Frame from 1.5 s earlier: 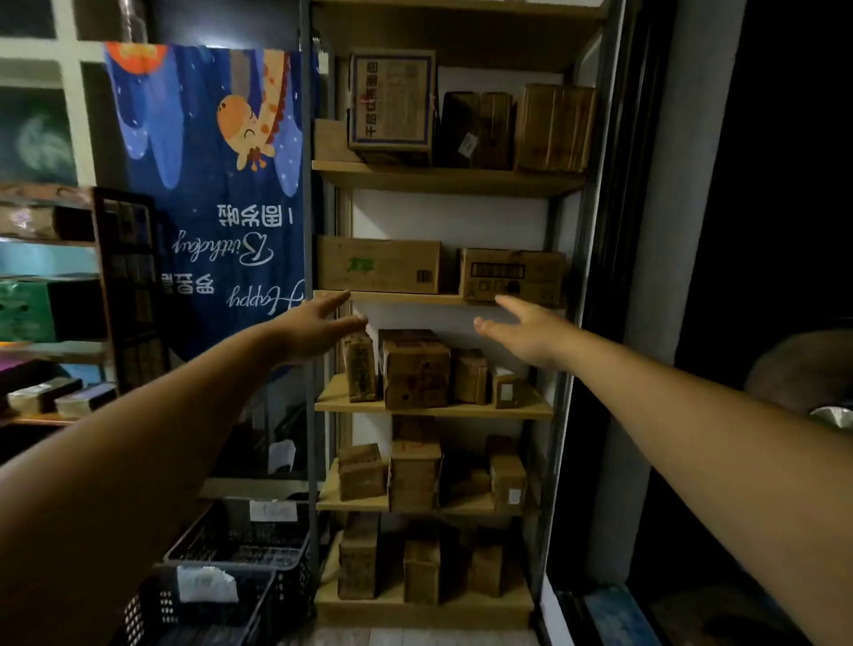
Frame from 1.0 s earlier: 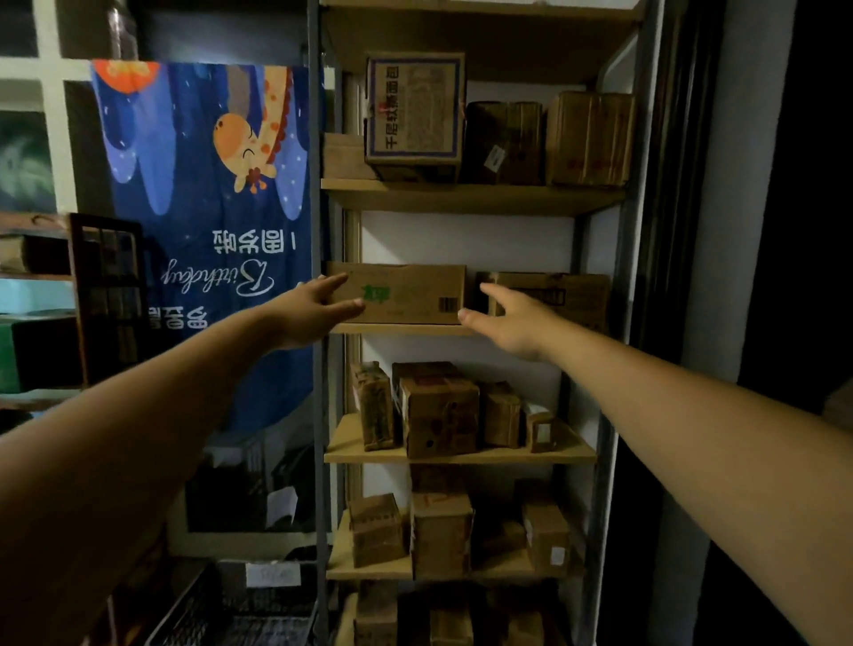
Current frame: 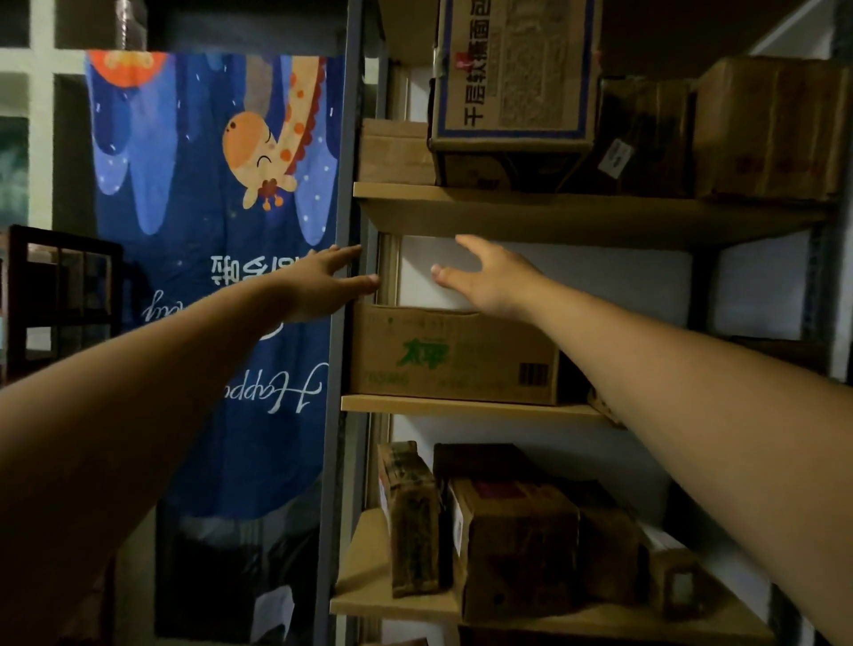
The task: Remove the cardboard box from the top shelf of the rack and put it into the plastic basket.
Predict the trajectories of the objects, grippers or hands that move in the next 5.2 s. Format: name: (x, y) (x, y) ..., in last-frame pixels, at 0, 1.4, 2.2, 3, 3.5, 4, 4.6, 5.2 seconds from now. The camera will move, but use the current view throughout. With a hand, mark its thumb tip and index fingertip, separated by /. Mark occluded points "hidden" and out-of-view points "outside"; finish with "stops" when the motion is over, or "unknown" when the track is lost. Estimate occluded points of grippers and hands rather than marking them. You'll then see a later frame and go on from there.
small plain cardboard box with white label: (396, 152) (396, 152) (395, 152) (382, 117) (373, 102) (369, 97) (374, 81) (387, 142)
left hand: (380, 276)/(362, 239) (387, 180)/(377, 138) (394, 153)/(385, 106) (363, 133)/(355, 117) (356, 164)/(336, 131) (353, 166)/(331, 129) (350, 108)/(330, 68) (371, 158)/(363, 121)
right hand: (428, 262)/(455, 227) (388, 179)/(414, 130) (409, 156)/(415, 110) (400, 128)/(408, 124) (401, 164)/(432, 119) (401, 166)/(432, 121) (408, 135)/(437, 74) (406, 153)/(416, 127)

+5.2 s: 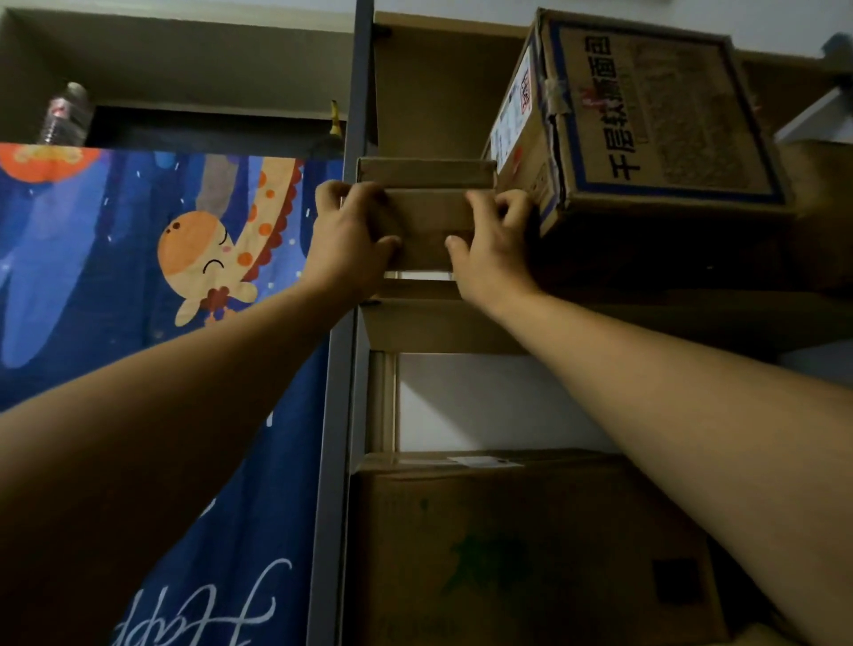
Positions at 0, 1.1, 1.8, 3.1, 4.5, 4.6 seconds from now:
small plain cardboard box with white label: (424, 213) (434, 224) (506, 177) stops
large cardboard box with blue trim: (646, 140) (646, 140) (665, 127) (816, 160) outside outside
left hand: (395, 237)/(384, 187) (468, 241)/(439, 189) (616, 179)/(562, 148) outside/(640, 34) unknown
right hand: (452, 231)/(465, 196) (486, 248)/(505, 190) (734, 199)/(770, 153) outside unknown

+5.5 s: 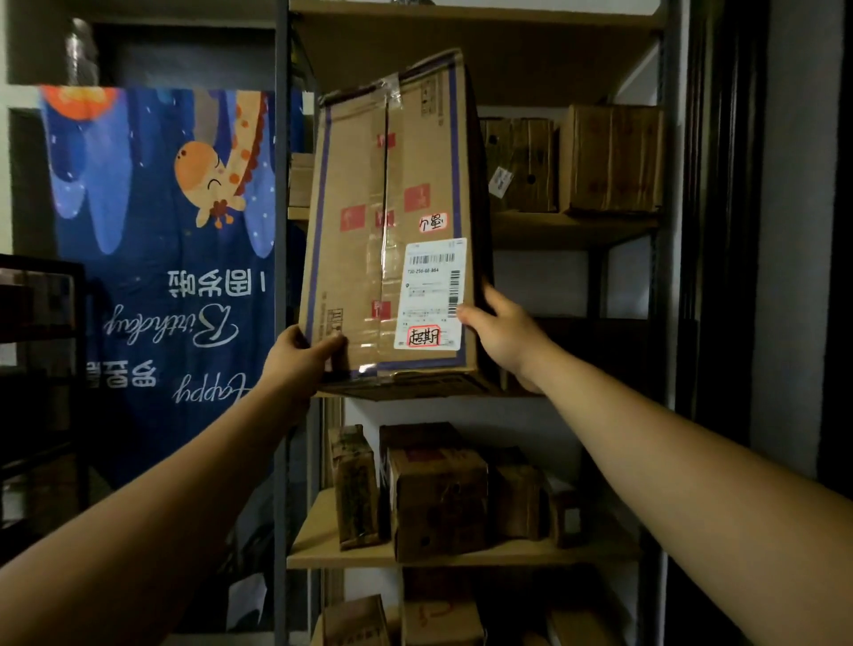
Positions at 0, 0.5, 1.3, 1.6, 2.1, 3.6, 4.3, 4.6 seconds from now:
large cardboard box with blue trim: (396, 229) (404, 204) (408, 188) (412, 179) (412, 186) outside (27, 533) outside
left hand: (341, 334)/(326, 330) (327, 352)/(305, 312) (344, 334)/(317, 293) (350, 325)/(327, 285) (341, 313)/(314, 287) outside outside outside
right hand: (455, 307)/(459, 280) (478, 334)/(488, 293) (491, 298)/(504, 267) (497, 288)/(509, 257) (496, 304)/(504, 273) (92, 581)/(146, 518) (75, 569)/(124, 525) (54, 559)/(130, 514)

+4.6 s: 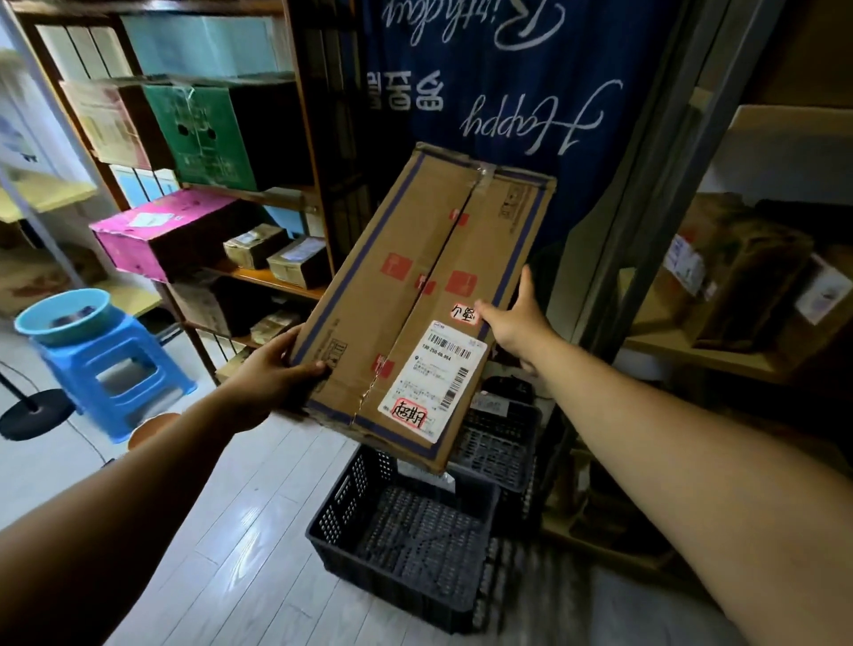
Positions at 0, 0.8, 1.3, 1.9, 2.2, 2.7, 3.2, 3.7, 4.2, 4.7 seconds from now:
large cardboard box with blue trim: (421, 296) (346, 329) (353, 319) (409, 321) (432, 318) (454, 354) (459, 388) (467, 398) (464, 411) (464, 421)
left hand: (323, 369)/(321, 332) (210, 360)/(230, 313) (228, 294)/(190, 294) (325, 293)/(314, 282) (357, 326)/(343, 302) (404, 350)/(397, 332) (414, 387)/(408, 373) (421, 395)/(416, 377) (425, 415)/(419, 393) (426, 428)/(423, 410)
right hand: (476, 302)/(527, 267) (455, 276)/(523, 246) (463, 302)/(514, 286) (503, 327)/(556, 319) (504, 341)/(549, 333) (498, 386)/(537, 378) (499, 417)/(530, 408) (508, 428)/(538, 424) (505, 438)/(531, 431) (498, 449)/(520, 442)

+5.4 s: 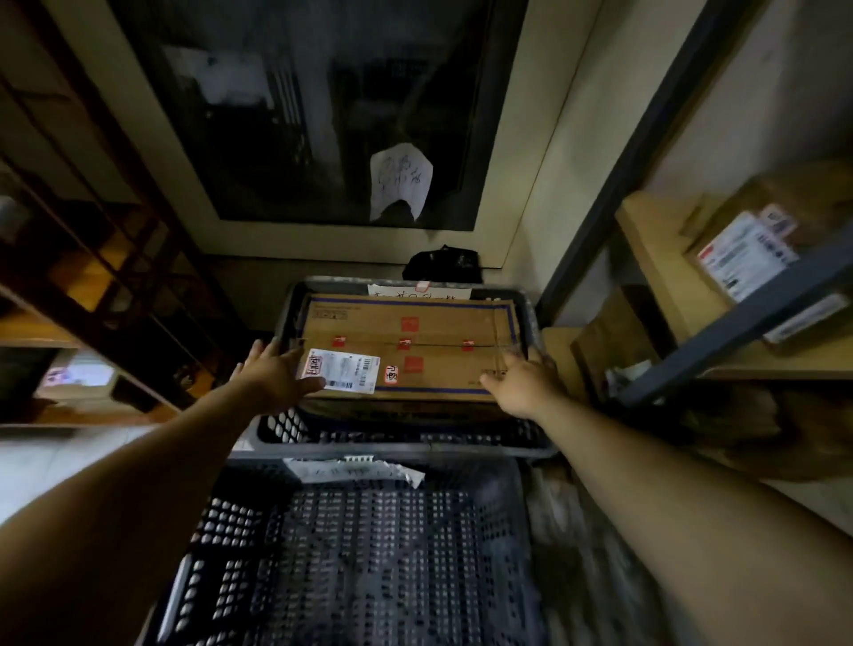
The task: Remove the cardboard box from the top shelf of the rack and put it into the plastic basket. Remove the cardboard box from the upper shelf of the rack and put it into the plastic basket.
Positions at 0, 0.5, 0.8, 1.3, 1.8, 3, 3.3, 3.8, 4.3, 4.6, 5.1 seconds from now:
left hand: (328, 378)/(303, 341) (208, 208)/(182, 162) unknown
right hand: (481, 370)/(506, 347) (662, 263)/(661, 256) unknown

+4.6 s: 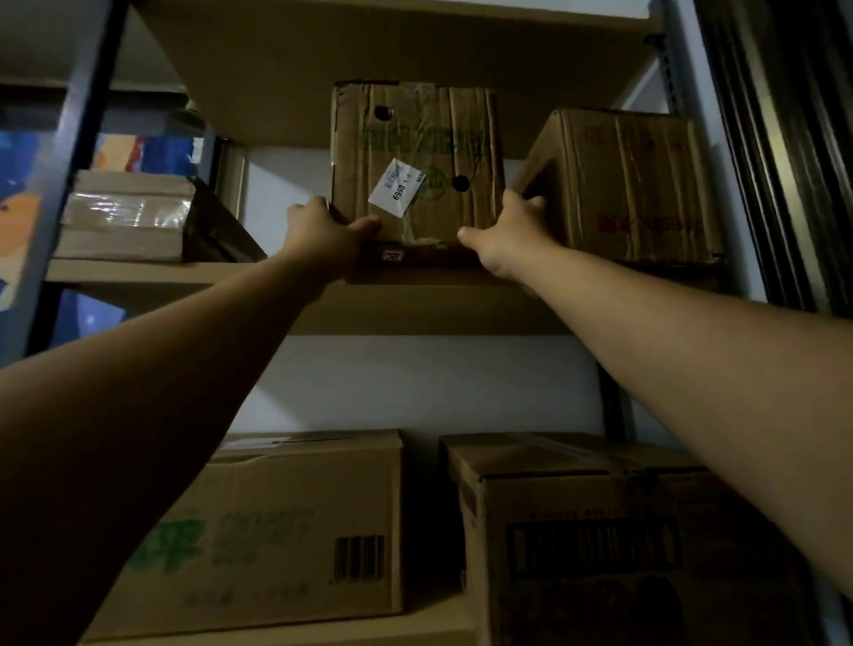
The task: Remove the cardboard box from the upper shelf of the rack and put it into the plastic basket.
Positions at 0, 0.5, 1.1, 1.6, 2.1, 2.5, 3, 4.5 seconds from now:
worn cardboard box with holes and green label: (416, 170) (367, 130) (378, 81) outside (275, 154) (278, 453) (254, 537) (173, 516)
left hand: (375, 213)/(348, 210) (279, 168)/(259, 152) (257, 138)/(213, 83) outside unknown
right hand: (465, 224)/(509, 182) (406, 189)/(464, 126) (445, 185)/(526, 97) outside outside (366, 254)/(439, 250) (310, 472)/(455, 321) (360, 541)/(417, 496)

